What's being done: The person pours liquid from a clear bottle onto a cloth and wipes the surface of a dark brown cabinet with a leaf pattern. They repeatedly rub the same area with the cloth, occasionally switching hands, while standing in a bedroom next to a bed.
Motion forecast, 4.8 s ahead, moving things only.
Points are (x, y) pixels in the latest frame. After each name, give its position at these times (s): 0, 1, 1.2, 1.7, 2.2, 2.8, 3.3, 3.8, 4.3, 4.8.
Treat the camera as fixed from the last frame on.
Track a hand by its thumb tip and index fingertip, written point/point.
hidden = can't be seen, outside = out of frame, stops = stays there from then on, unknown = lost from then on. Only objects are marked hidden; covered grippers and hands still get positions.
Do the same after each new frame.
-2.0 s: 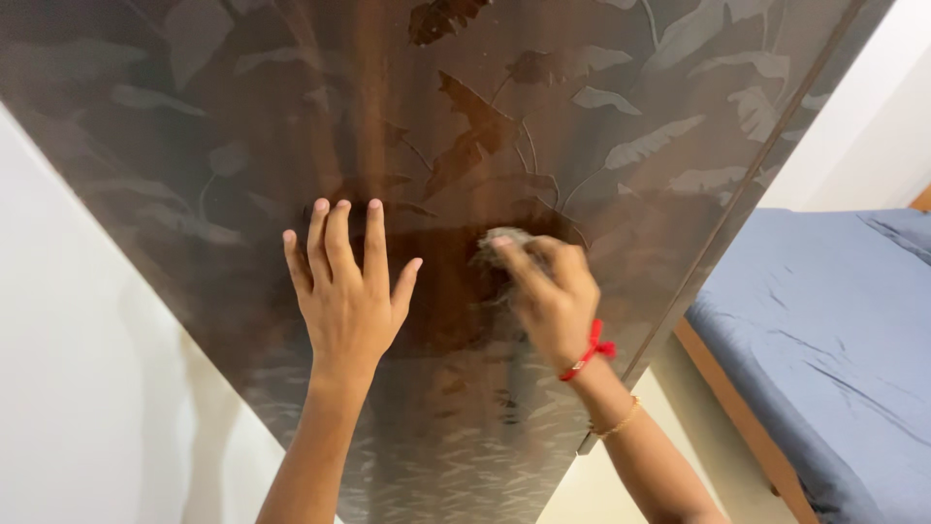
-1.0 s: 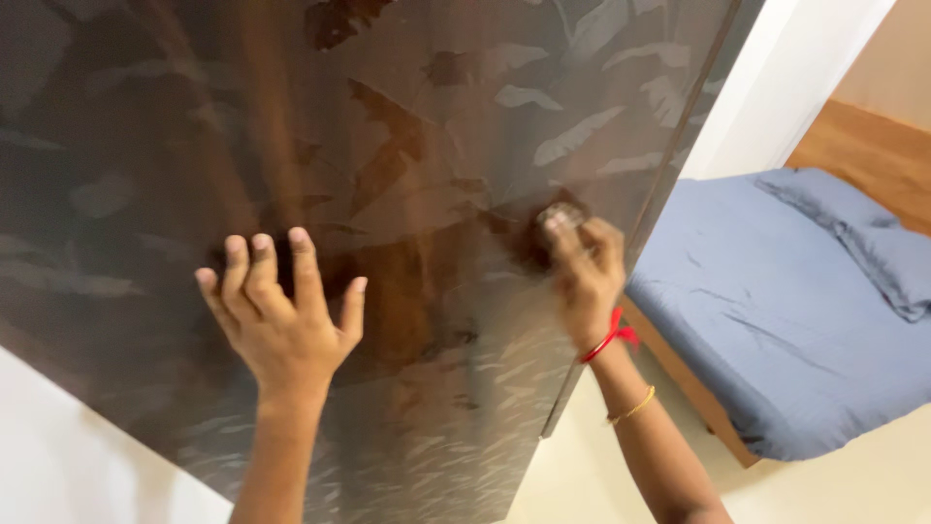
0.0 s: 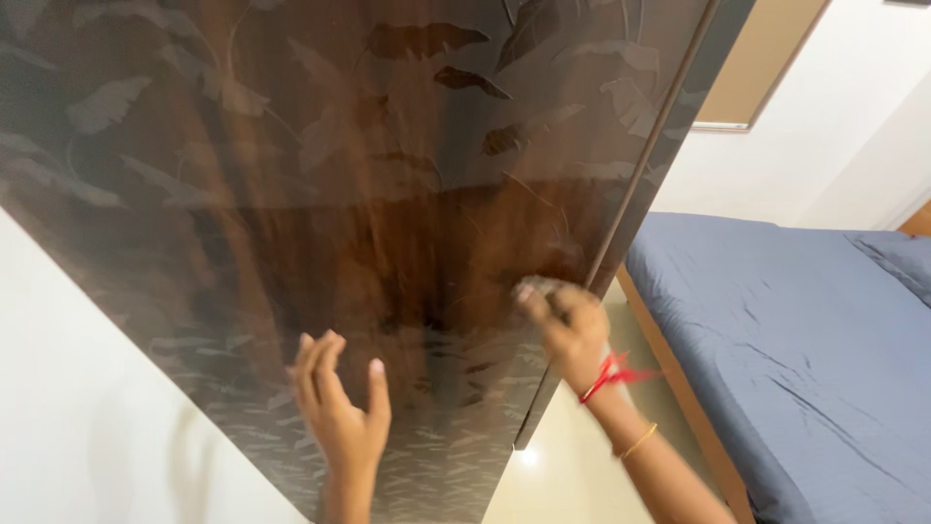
grey-brown cleaning cloth: (538, 293) (408, 307) (472, 279) (387, 274) (392, 276) (553, 259) (586, 261) (621, 245) (620, 233) (599, 275)
left hand: (377, 362)/(341, 337) (346, 408)/(335, 390) (330, 411)/(319, 391) (297, 415)/(283, 394) (297, 424)/(279, 403) (341, 424)/(321, 398) (393, 422)/(375, 394) (437, 425)/(418, 396) (461, 427)/(443, 399) (468, 425)/(449, 397)
right hand: (531, 308)/(530, 296) (436, 323)/(413, 300) (488, 312)/(474, 274) (400, 298)/(381, 273) (414, 305)/(385, 276) (538, 286)/(534, 262) (581, 290)/(567, 259) (622, 268)/(607, 240) (626, 259)/(611, 228) (604, 299)/(592, 266)

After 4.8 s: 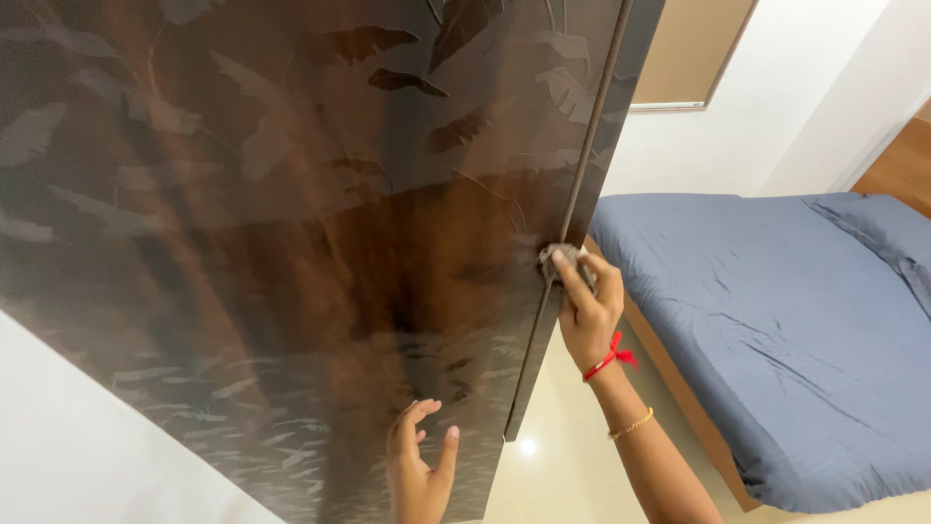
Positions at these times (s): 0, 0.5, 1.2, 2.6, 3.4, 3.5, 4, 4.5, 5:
grey-brown cleaning cloth: (564, 265) (506, 247) (349, 291) (388, 295) (342, 282) (357, 276) (293, 294) (218, 300) (141, 322)
left hand: (452, 430)/(431, 404) (399, 436)/(378, 410) (353, 349)/(327, 316) (406, 310)/(397, 281) (378, 296)/(351, 262) (380, 296)/(374, 263) (305, 313)/(302, 282) (231, 310)/(210, 281) (169, 332)/(136, 307)
right hand: (572, 288)/(556, 257) (496, 280)/(490, 254) (375, 308)/(372, 275) (480, 371)/(512, 320) (473, 378)/(505, 322) (471, 377)/(508, 322) (470, 370)/(503, 326) (476, 370)/(505, 328) (479, 365)/(505, 323)

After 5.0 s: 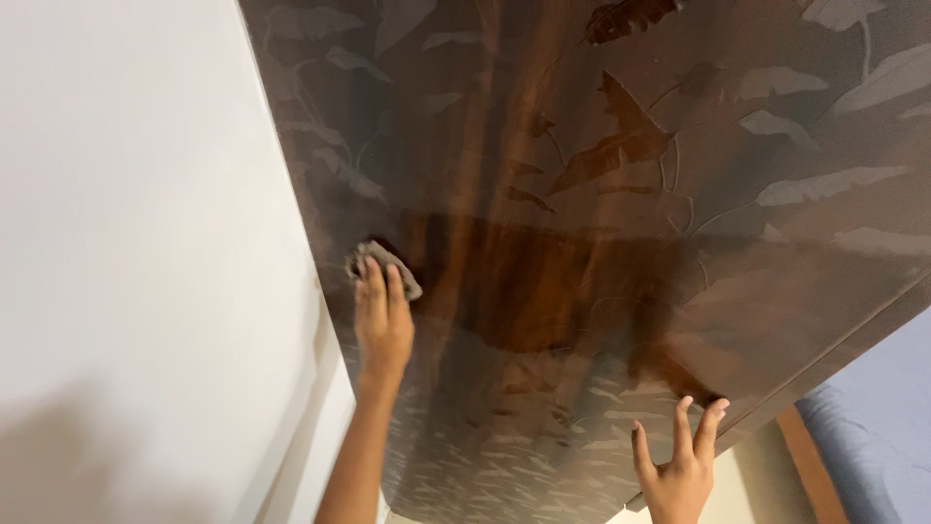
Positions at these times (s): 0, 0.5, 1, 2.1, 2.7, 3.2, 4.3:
grey-brown cleaning cloth: (384, 271) (385, 267) (445, 279) (419, 293) (397, 275) (443, 292) (483, 247)
left hand: (396, 285)/(388, 258) (401, 288)/(385, 257) (436, 294)/(449, 269) (421, 314)/(421, 285) (421, 304)/(418, 275) (455, 317)/(461, 291) (506, 277)/(510, 245)
right hand: (637, 425)/(682, 396) (642, 428)/(682, 395) (641, 431)/(678, 395) (639, 428)/(678, 397) (590, 429)/(609, 383) (590, 433)/(600, 395) (597, 430)/(602, 405)

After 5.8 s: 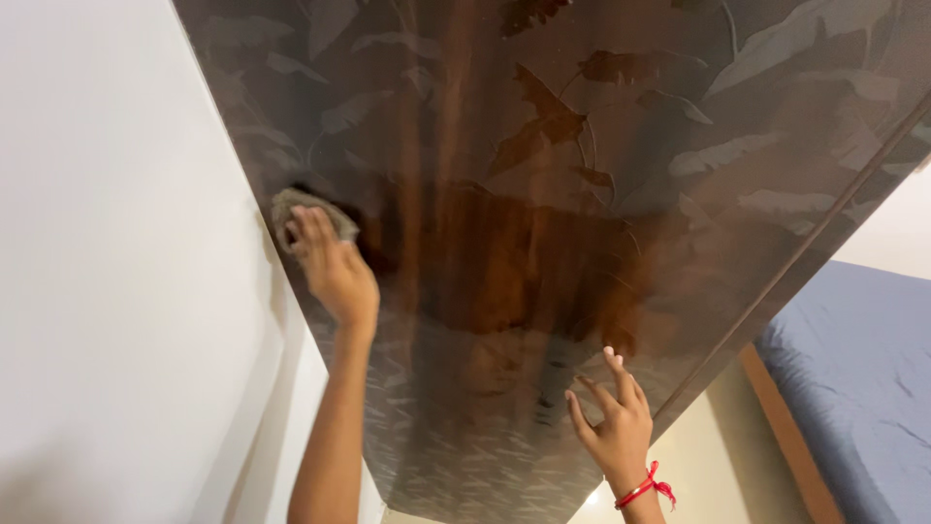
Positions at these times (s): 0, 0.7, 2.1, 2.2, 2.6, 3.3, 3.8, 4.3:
grey-brown cleaning cloth: (311, 220) (435, 206) (721, 267) (751, 268) (683, 290) (659, 266) (564, 272) (579, 396)
left hand: (345, 240)/(320, 205) (473, 236)/(458, 198) (712, 297)/(750, 267) (738, 301)/(781, 272) (674, 309)/(707, 283) (630, 288)/(671, 262) (580, 300)/(595, 273) (559, 390)/(569, 386)
right hand: (573, 395)/(580, 376) (574, 396)/(578, 381) (670, 373)/(743, 349) (670, 373)/(745, 351) (666, 374)/(741, 348) (661, 370)/(748, 351) (649, 377)/(745, 357) (636, 397)/(704, 367)

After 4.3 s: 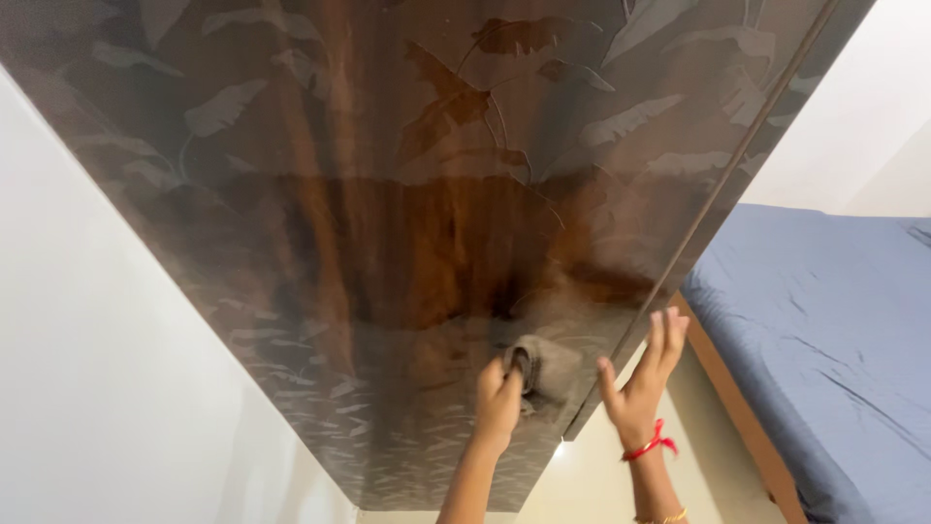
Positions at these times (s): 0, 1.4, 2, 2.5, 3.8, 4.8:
grey-brown cleaning cloth: (541, 367) (606, 287) (661, 259) (620, 299) (575, 310) (493, 328)
left hand: (521, 365)/(530, 359) (506, 372)/(464, 326) (493, 371)/(466, 330) (474, 368)/(470, 330) (484, 375)/(467, 331) (455, 377)/(420, 342)
right hand: (594, 357)/(650, 316) (604, 309)/(607, 303) (641, 288)/(639, 266) (613, 318)/(607, 295) (572, 324)/(572, 312) (506, 339)/(485, 318)

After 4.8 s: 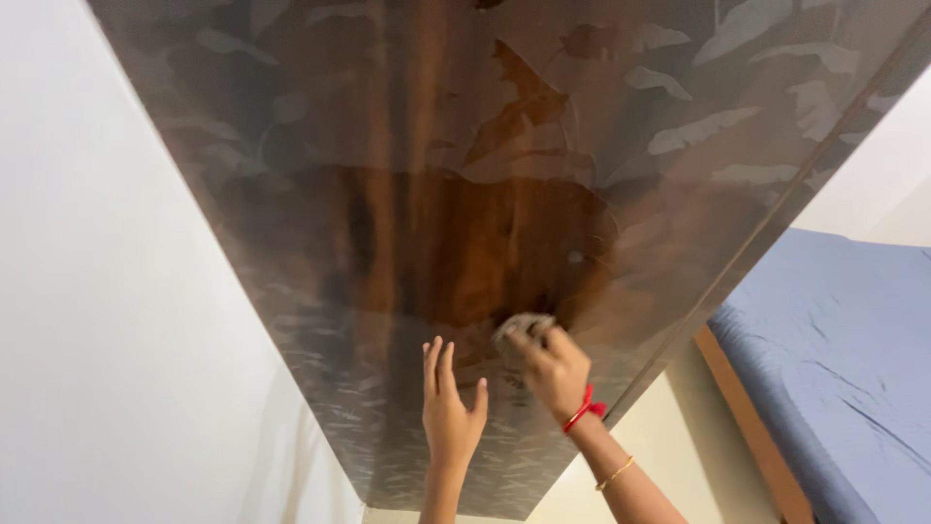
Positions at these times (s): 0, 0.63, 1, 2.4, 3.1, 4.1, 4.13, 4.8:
grey-brown cleaning cloth: (524, 333) (509, 296) (474, 302) (350, 318) (298, 306) (215, 257) (218, 266) (257, 293)
left hand: (480, 381)/(448, 343) (444, 401)/(408, 367) (429, 404)/(394, 372) (379, 413)/(340, 391) (362, 423)/(319, 403) (357, 426)/(312, 406) (356, 425)/(312, 406) (371, 418)/(330, 396)
right hand: (535, 345)/(517, 322) (510, 315)/(496, 295) (476, 320)/(462, 303) (361, 344)/(342, 328) (316, 334)/(287, 317) (249, 296)/(240, 287) (249, 300)/(241, 290) (273, 307)/(267, 300)

